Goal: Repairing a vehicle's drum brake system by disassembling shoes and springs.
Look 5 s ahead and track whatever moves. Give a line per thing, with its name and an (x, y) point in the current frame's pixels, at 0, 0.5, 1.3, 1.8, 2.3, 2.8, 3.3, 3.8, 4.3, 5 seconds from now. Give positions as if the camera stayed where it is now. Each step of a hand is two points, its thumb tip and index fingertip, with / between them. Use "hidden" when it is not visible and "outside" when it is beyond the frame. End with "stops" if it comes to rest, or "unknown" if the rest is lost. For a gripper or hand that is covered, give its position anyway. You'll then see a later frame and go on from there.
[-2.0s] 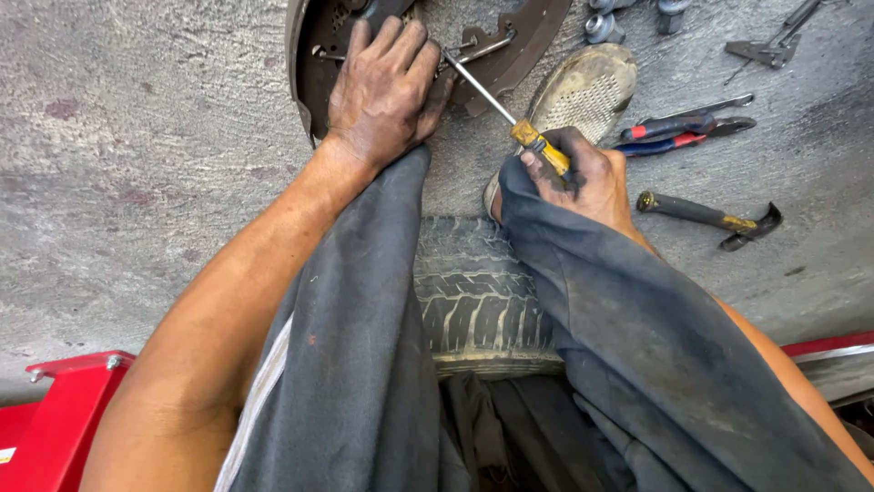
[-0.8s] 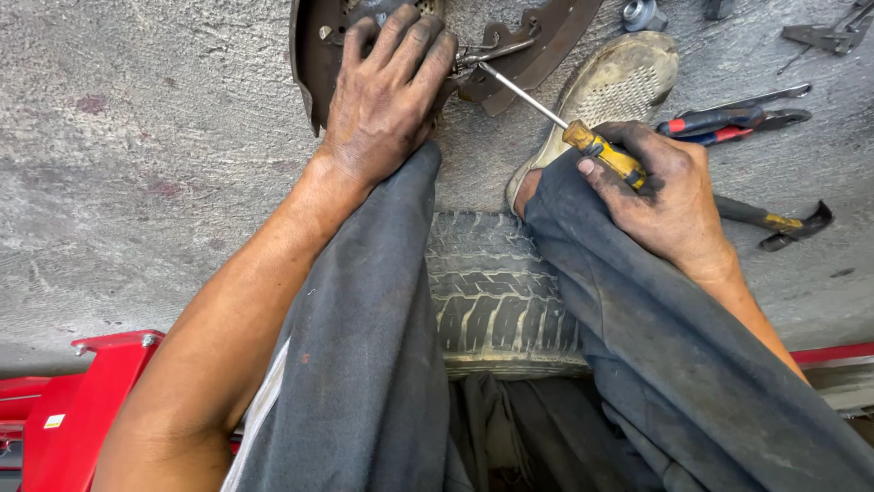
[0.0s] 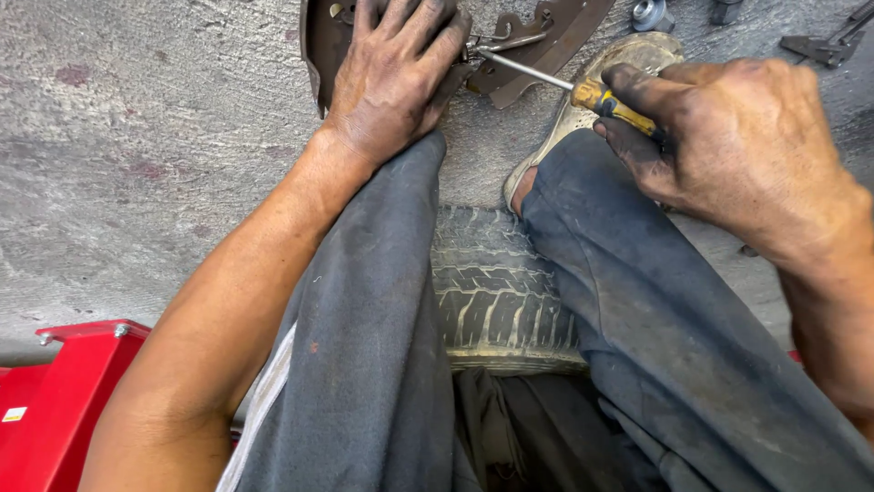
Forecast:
yellow-handled screwdriver: (584, 93) (512, 96) (557, 120) (561, 112) (558, 114) (553, 112) (557, 126) (557, 118) (775, 41) (759, 33)
curved brake shoe with silver lever: (322, 27) (321, 18) (315, 32) (315, 39) (318, 43) (317, 44) (316, 42) (327, 20) (327, 4) outside
left hand: (458, 69)/(465, 18) (436, 100)/(463, 21) (458, 74)/(470, 27) (448, 86)/(468, 35) (438, 77)/(462, 49) (433, 85)/(456, 50) (432, 70)/(459, 34) (443, 79)/(480, 10) (505, 35)/(482, 19) (515, 17)/(519, 17)
right hand: (613, 145)/(626, 89) (561, 154)/(538, 70) (580, 158)/(567, 100) (586, 147)/(572, 86) (582, 144)/(569, 91) (571, 143)/(560, 89) (510, 174)/(528, 98) (562, 151)/(570, 91) (763, 73)/(783, 40) (734, 57)/(768, 30)

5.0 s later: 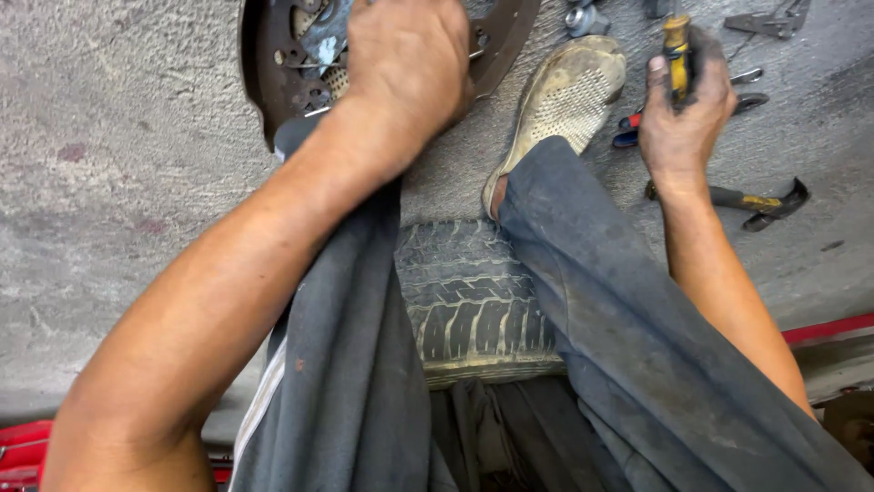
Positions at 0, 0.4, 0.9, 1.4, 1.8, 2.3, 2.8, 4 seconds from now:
curved brake shoe with silver lever: (270, 41) (270, 41) (272, 5) outside (266, 18) (264, 17) (264, 29) (272, 26)
curved brown brake shoe: (508, 27) (508, 27) (508, 27) (508, 27) (508, 27) (523, 4) (513, 11) (504, 21)
left hand: (446, 53)/(450, 52) (566, 82)/(557, 94) (445, 38)/(426, 21) (390, 138)/(386, 58) (369, 61)/(375, 50) (386, 64)/(376, 49) (412, 62)/(404, 49) (409, 63)/(424, 47)
right hand: (661, 57)/(687, 29) (615, 96)/(659, 68) outside outside (540, 33)/outside (480, 74)/outside (479, 76)/(501, 12) outside

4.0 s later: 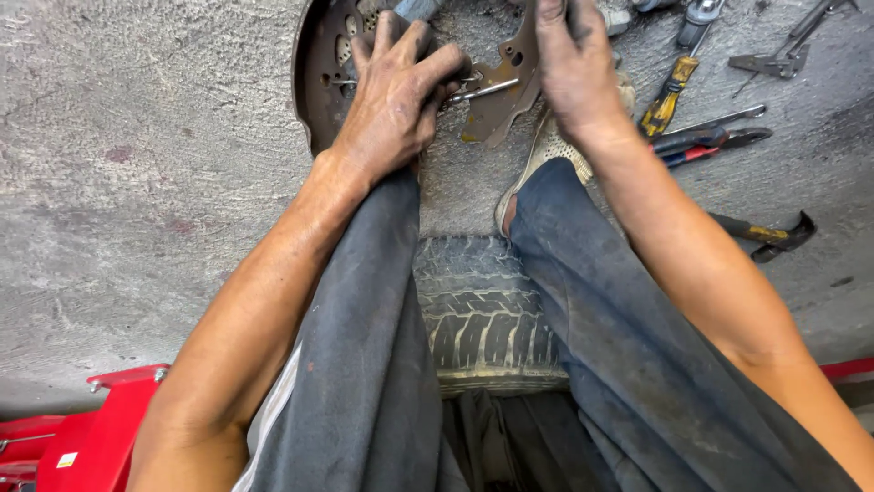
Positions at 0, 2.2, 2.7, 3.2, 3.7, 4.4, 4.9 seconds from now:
curved brake shoe with silver lever: (320, 52) (295, 51) (362, 35) outside outside outside outside
curved brown brake shoe: (523, 55) (500, 62) (636, 42) hidden hidden outside outside
metal brake adjuster rod: (462, 96) (462, 96) (400, 89) (418, 87) (414, 84) (499, 20) outside
coiled return spring: hidden (393, 87) (335, 14) (343, 40) (296, 23) outside outside
left hand: (438, 88)/(453, 75) (385, 98)/(387, 74) (337, 44)/(333, 18) (362, 42)/(333, 26) (321, 37)/(302, 18) outside outside
right hand: outside (507, 6)/outside (660, 26)/(686, 5) unknown

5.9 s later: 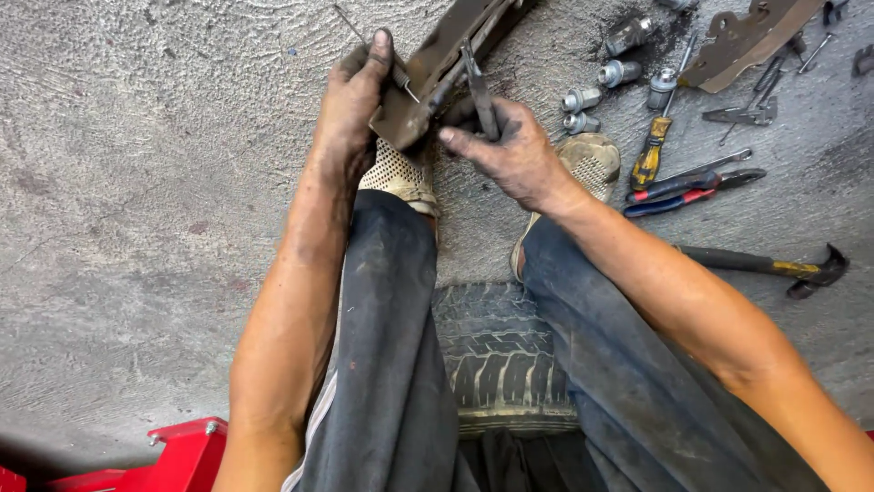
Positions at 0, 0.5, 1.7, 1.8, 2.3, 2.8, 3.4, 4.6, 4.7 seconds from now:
curved brake shoe with silver lever: (451, 52) (448, 50) (459, 38) (456, 36) (438, 53) (432, 48) (420, 66) (493, 4) (461, 25)
metal brake adjuster rod: (481, 96) (485, 108) (699, 31) (693, 43) (686, 38) stops
coiled return spring: (395, 68) (377, 49) (402, 28) (398, 24) (417, 29) (419, 23) (364, 66) (649, 95) (793, 49)
left hand: (384, 37)/(383, 45) (402, 66)/(400, 45) (419, 48)/outside (415, 46)/(412, 2) (423, 56)/(437, 2) (411, 40)/(406, 15) (359, 28)/(350, 46) (496, 100)/(465, 18) (426, 123)/(365, 37)
right hand: (446, 140)/(456, 143) (446, 120)/(453, 124) (676, 42)/(691, 42) (670, 60)/(687, 53) (487, 53)/(469, 40) (502, 99)/(482, 84) (503, 81)/(489, 64) (632, 79)/(633, 57) (773, 71)/(791, 58)

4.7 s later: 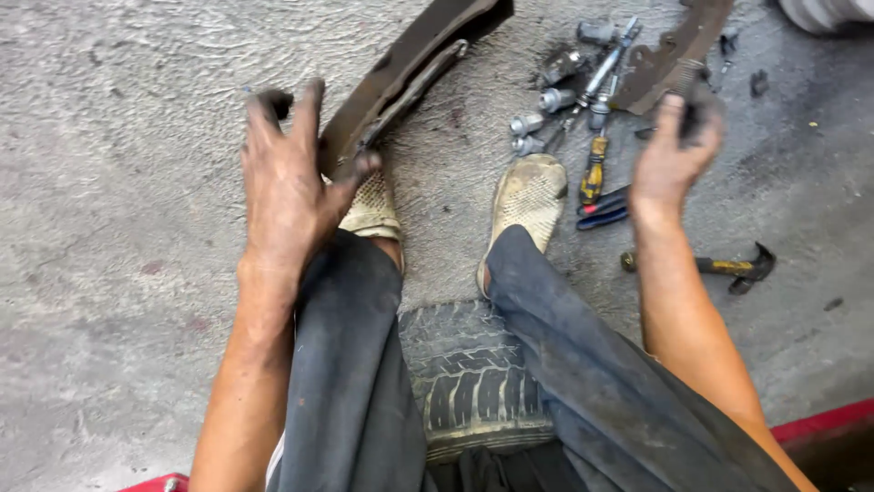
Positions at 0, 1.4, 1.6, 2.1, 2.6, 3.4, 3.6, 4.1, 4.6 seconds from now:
curved brake shoe with silver lever: (403, 68) (365, 37) (376, 23) (401, 45) (382, 79) (403, 63) (400, 61) (384, 63) (397, 62)
curved brown brake shoe: (690, 41) (690, 41) (690, 41) (690, 41) (706, 14) outside outside outside (493, 47)
coiled return spring: (691, 82) (661, 111) stops
left hand: (378, 157)/(314, 81) (401, 60)/outside (394, 44)/outside (349, 34)/(343, 70) (348, 60)/(412, 89) (369, 71)/(422, 91) (364, 71)/(420, 93) (350, 72)/(408, 94) (393, 86)/(419, 91)
right hand: (678, 100)/(691, 89) (515, 100)/(519, 74) (515, 98)/(519, 73) (745, 36)/(789, 25) (675, 44)/(705, 44) (611, 54)/outside (608, 46)/(615, 44) (617, 44)/(625, 53) (501, 166)/(519, 167)

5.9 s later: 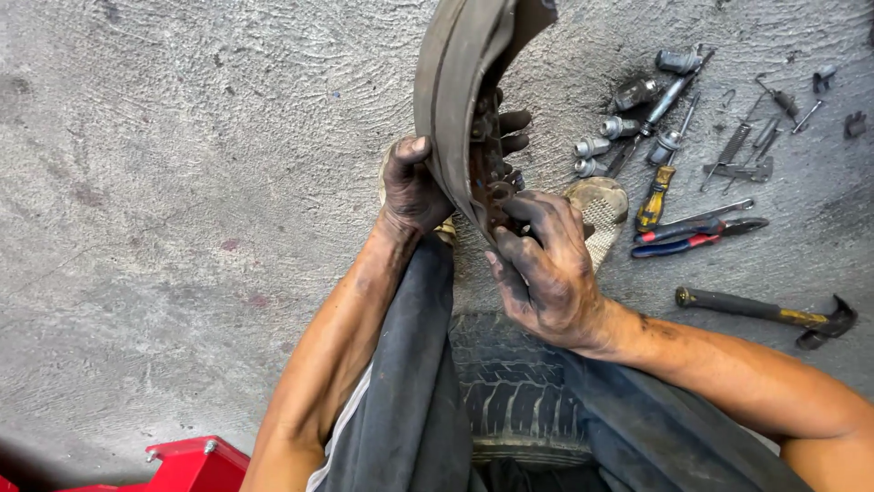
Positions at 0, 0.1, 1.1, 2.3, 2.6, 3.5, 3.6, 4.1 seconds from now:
curved brake shoe with silver lever: (434, 89) (428, 90) (428, 96) (435, 9) (413, 7) (437, 34) (433, 29) (453, 100)
curved brown brake shoe: (475, 89) (469, 90) (476, 100) (479, 26) (436, 23) (470, 77) stops
left hand: (418, 145)/(499, 98) (421, 146)/(501, 100) (432, 127)/(496, 101) (431, 14)/outside (401, 7)/(402, 0) (424, 21)/(403, 6) (412, 15)/(411, 17) (458, 72)/(453, 72)
right hand: (490, 252)/(495, 238) (492, 254)/(497, 240) (495, 241)/(503, 238) (479, 82)/(490, 77) (427, 87)/(441, 64) (550, 145)/(557, 121) (547, 147)/(552, 125) (562, 138)/(570, 122)

